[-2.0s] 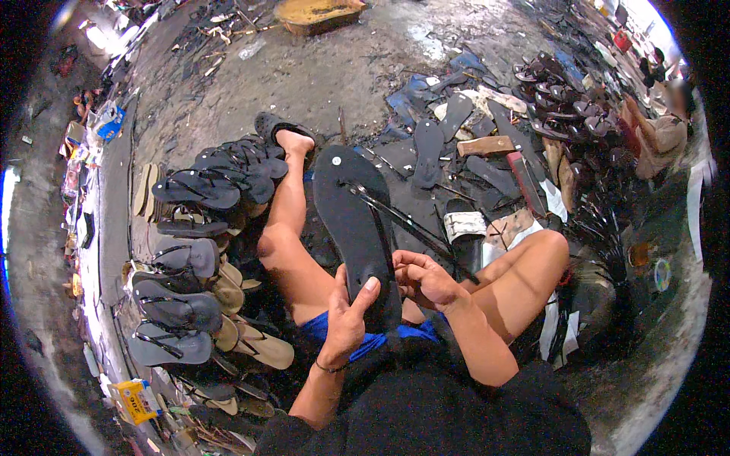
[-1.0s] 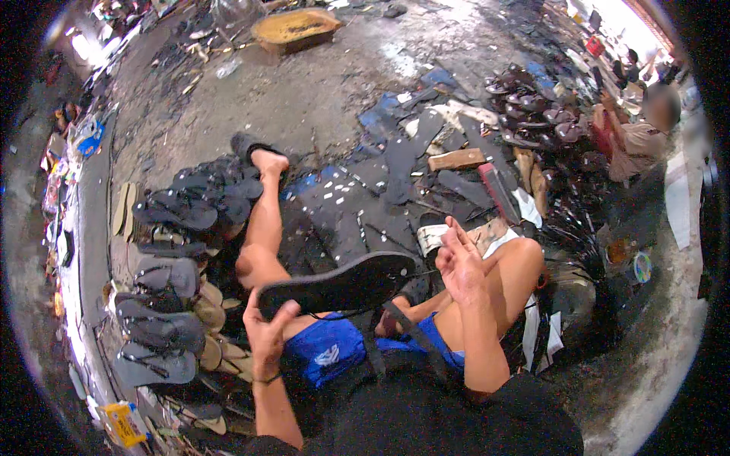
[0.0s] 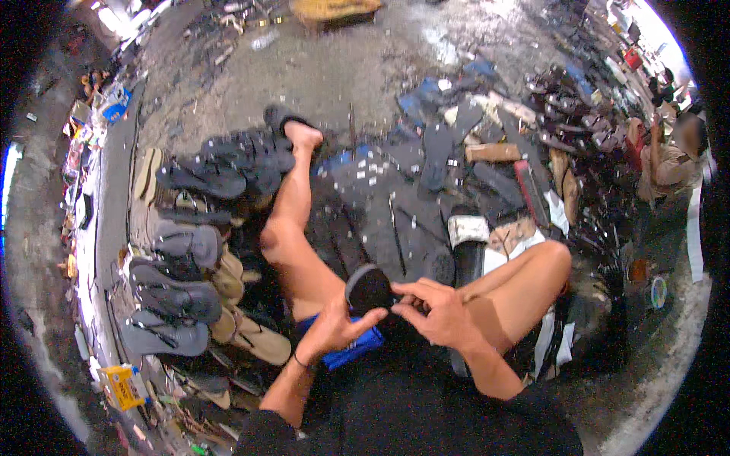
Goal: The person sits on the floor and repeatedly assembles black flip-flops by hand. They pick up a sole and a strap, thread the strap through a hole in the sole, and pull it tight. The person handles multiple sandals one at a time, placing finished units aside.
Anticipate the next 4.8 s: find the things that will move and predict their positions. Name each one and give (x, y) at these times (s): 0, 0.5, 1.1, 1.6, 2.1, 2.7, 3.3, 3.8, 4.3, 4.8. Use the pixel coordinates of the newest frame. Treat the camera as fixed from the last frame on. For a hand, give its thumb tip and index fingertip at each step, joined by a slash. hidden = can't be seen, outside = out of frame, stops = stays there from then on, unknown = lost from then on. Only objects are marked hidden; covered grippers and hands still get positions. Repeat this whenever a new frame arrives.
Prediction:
black flip-flop with strap: (374, 299) (420, 262) (397, 266) (369, 241) (373, 242) (340, 245) (295, 219) (294, 230) (335, 216) (326, 231)
orange-handled scissors: hidden hidden hidden hidden hidden hidden hidden (541, 273) (570, 269) (385, 278)
left hand: (385, 312)/(376, 281) (388, 314)/(393, 293) (414, 306)/(405, 262) (385, 264)/(375, 244) (376, 257)/(374, 244) (316, 270)/(360, 236) (300, 228)/(322, 213) (308, 235)/(324, 220) (342, 228)/(356, 202) (321, 257)/(343, 243)
right hand: (393, 310)/(396, 294) (429, 209)/(438, 199) (402, 214)/(404, 203) (397, 269)/(400, 258) (401, 263)/(389, 259) (387, 269)/(377, 258) (563, 251)/(563, 249) (544, 277)/(544, 276) (559, 275)/(550, 280) (377, 296)/(389, 293)

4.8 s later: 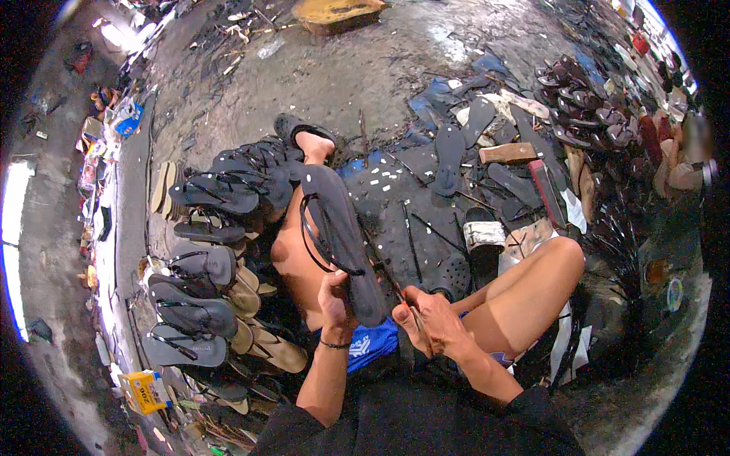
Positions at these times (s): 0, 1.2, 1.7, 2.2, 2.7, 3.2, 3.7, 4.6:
black flip-flop with strap: (340, 242) (218, 199) stops
black flip-flop sole: (448, 158) (360, 185) (313, 302) (318, 322) (318, 322) (318, 322) (322, 323) (347, 322)
thin glossy black strap: hidden (375, 252) (375, 252) (370, 244) (364, 277) (370, 278) (359, 292) (378, 313)
orange-handled scissors: (397, 291) (509, 230) stops
left hand: (334, 270)/(356, 256) (343, 221)/(327, 212) (334, 316)/(296, 291) (280, 249)/(266, 232) (329, 239)/(325, 228) (362, 266)/(358, 251) (327, 301)/(298, 283) (353, 321)/(348, 307)
right hand: (389, 309)/(402, 304) (378, 234)/(386, 201) (385, 241)/(386, 241) (381, 255)/(384, 251) (380, 286)/(370, 276) (373, 282)/(369, 267) (351, 295)/(352, 284) (367, 309)/(370, 302)

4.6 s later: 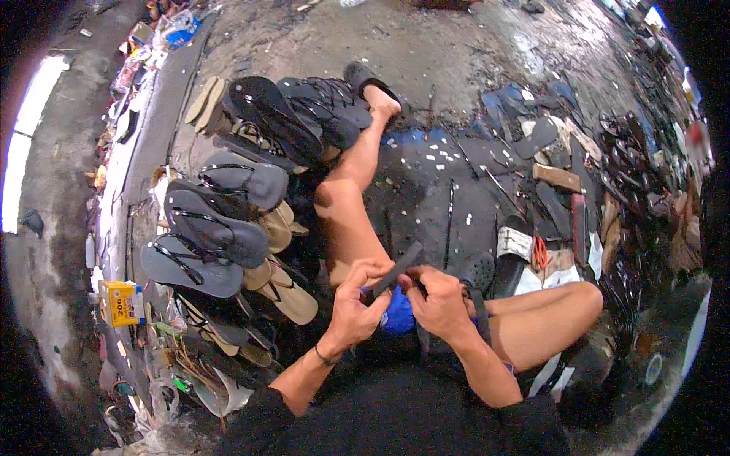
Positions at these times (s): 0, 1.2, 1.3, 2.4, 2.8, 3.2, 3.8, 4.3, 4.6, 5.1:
black flip-flop sole: (386, 285) (402, 213) (405, 207) (408, 195) (413, 199) (412, 202) (427, 243) (403, 281) (409, 289) (424, 288)
thin glossy black strap: (413, 285) (416, 217) (419, 212) (457, 184) (460, 196) (444, 209) (464, 248) (421, 286) (432, 299) (449, 291)
left hand: (385, 286)/(386, 270) (402, 265)/(394, 242) (409, 258)/(401, 236) (416, 255)/(405, 228) (419, 259)/(409, 232) (406, 257)/(395, 232) (387, 289)/(390, 252) (405, 286)/(396, 269) (411, 301)/(409, 272) (408, 289)/(412, 260)
right hand: (404, 278)/(408, 272) (438, 278)/(437, 276) (432, 280)/(432, 277) (437, 263)/(438, 259) (437, 254)/(446, 252) (421, 256)/(429, 247) (476, 240)/(476, 227) (426, 295)/(427, 286) (432, 295)/(435, 290) (427, 297)/(434, 272)

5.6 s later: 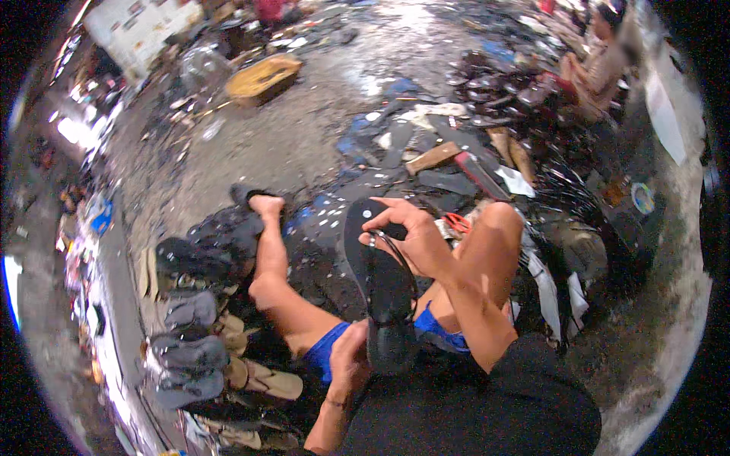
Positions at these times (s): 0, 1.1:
black flip-flop sole: (382, 285) (178, 295)
left hand: (367, 336)/(368, 327) (207, 282)/(163, 289)

